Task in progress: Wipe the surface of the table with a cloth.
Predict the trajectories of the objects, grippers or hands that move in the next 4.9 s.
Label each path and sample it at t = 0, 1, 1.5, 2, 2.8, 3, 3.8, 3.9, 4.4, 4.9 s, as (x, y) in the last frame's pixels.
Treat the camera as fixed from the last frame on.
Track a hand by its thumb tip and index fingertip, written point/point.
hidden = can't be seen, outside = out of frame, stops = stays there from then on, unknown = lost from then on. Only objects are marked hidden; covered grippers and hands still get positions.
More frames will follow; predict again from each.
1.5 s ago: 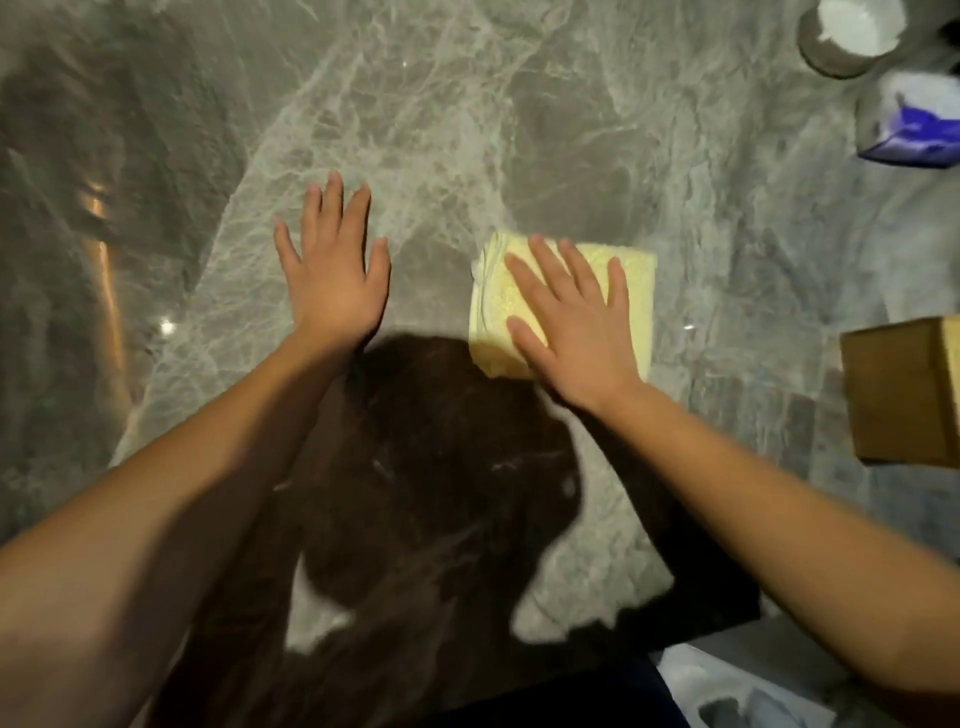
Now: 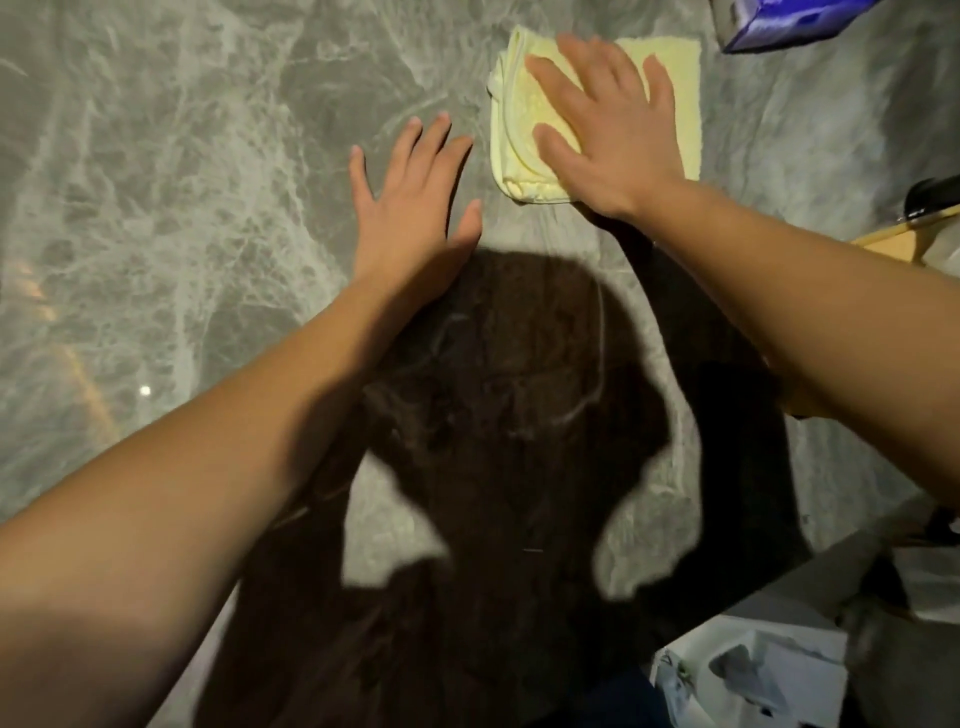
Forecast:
yellow cloth: (595, 117) (483, 652) (587, 426) (626, 267) outside outside (709, 457) (704, 455) (488, 453) (381, 536)
left hand: (470, 202)/(459, 137) (492, 337)/(495, 270) (487, 301)/(495, 260) (480, 275)/(491, 256) (353, 425)/(366, 386) (338, 445)/(348, 403) (483, 391)/(492, 329) (481, 389)/(490, 330) (366, 444)/(365, 380) (354, 527)/(310, 463)
right hand: (542, 129)/(540, 61) (425, 689)/(418, 599) (525, 431)/(526, 352) (556, 257)/(579, 186) outside outside (658, 432)/(681, 370) (651, 430)/(674, 366) (437, 461)/(438, 381) (460, 499)/(490, 422)

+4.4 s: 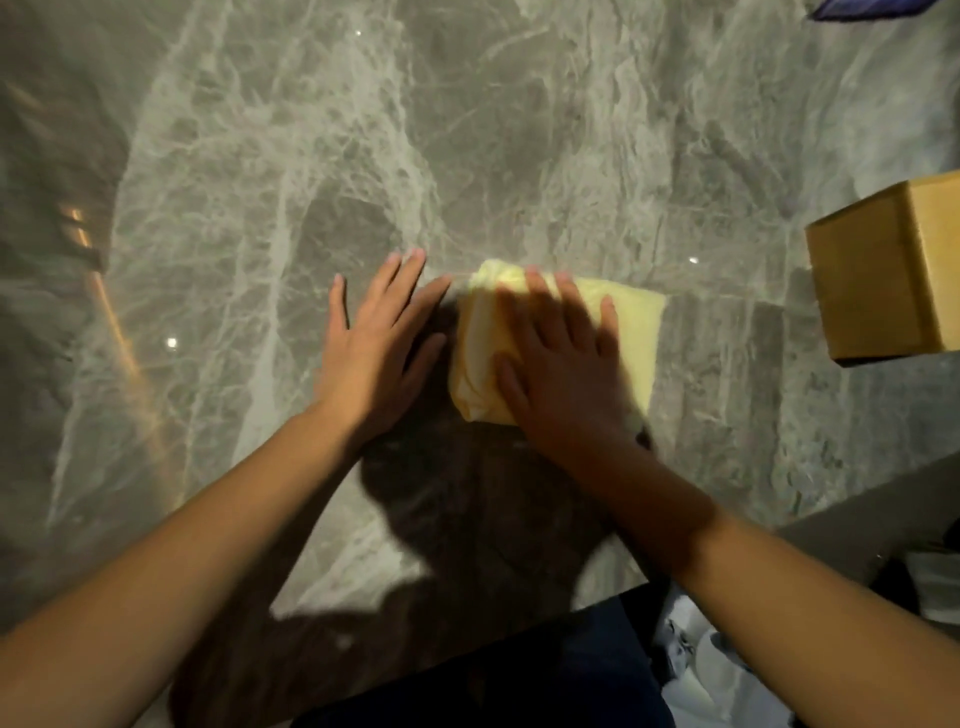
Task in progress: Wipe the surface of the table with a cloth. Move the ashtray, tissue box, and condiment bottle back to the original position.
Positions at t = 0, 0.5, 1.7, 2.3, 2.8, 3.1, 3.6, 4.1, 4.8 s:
yellow cloth: (555, 348) (452, 404) (340, 428) (353, 407) (383, 379) stops
blue and white tissue pack: (870, 7) (870, 7) (870, 7) (870, 7) (870, 7) (870, 7) (870, 7) outside (841, 1)
left hand: (440, 333)/(442, 281) (422, 403)/(386, 343) (286, 372)/(280, 374) (362, 397)/(349, 350) (384, 219)/(321, 117) outside outside outside outside
right hand: (500, 361)/(508, 290) (525, 385)/(557, 325) (386, 354)/(364, 352) (368, 379)/(350, 312) (389, 260)/(362, 162) (608, 29)/outside outside outside outside/(925, 28)

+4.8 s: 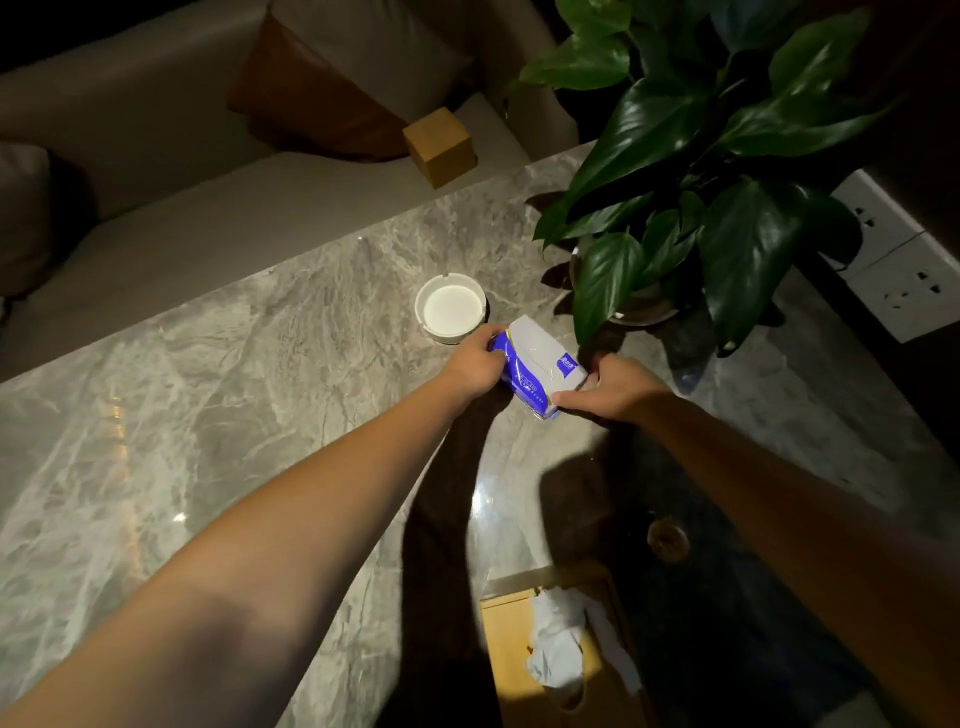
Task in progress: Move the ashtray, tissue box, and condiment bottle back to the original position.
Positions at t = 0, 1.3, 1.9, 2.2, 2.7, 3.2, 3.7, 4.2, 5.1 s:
white round ashtray: (450, 306) (467, 281) (487, 287) stops
wooden tissue box: (562, 653) (562, 653) (562, 653) (562, 653) (562, 653) (562, 653) (562, 653) (556, 645) (587, 502)
small condiment bottle with wooden lid: (667, 539) (667, 539) (667, 539) (667, 539) (667, 539) (679, 546) (720, 561) stops
left hand: (494, 359)/(511, 337) (453, 304)/(448, 294) (465, 310)/(473, 302) (485, 312)/(464, 293) (644, 495)/(610, 490) (677, 553)/(653, 557) (705, 533)/(675, 506) (536, 671)/(537, 647) (585, 478)/(571, 447)
right hand: (547, 400)/(580, 399) (496, 279)/(489, 263) (513, 291)/(522, 268) (532, 310)/(549, 289) (656, 492)/(647, 491) (689, 557)/(676, 528) (767, 530)/(762, 498) (586, 627)/(584, 579) (609, 526)/(621, 500)

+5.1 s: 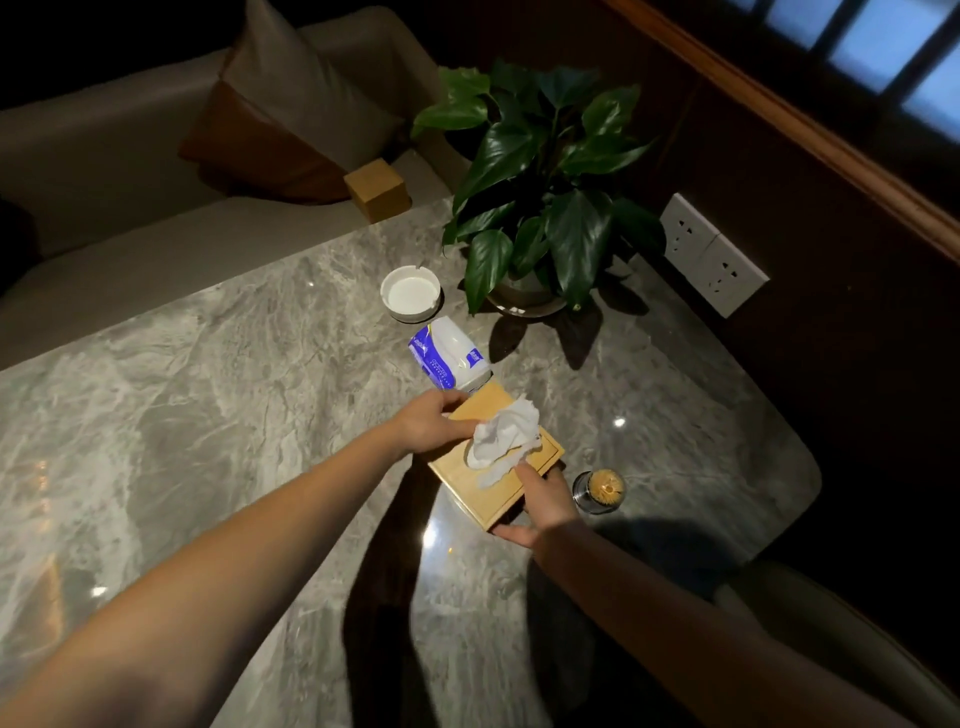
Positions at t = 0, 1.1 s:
left hand: (487, 425)/(479, 408) (488, 380)/(480, 395)
right hand: (508, 463)/(522, 449) (529, 479)/(531, 474)

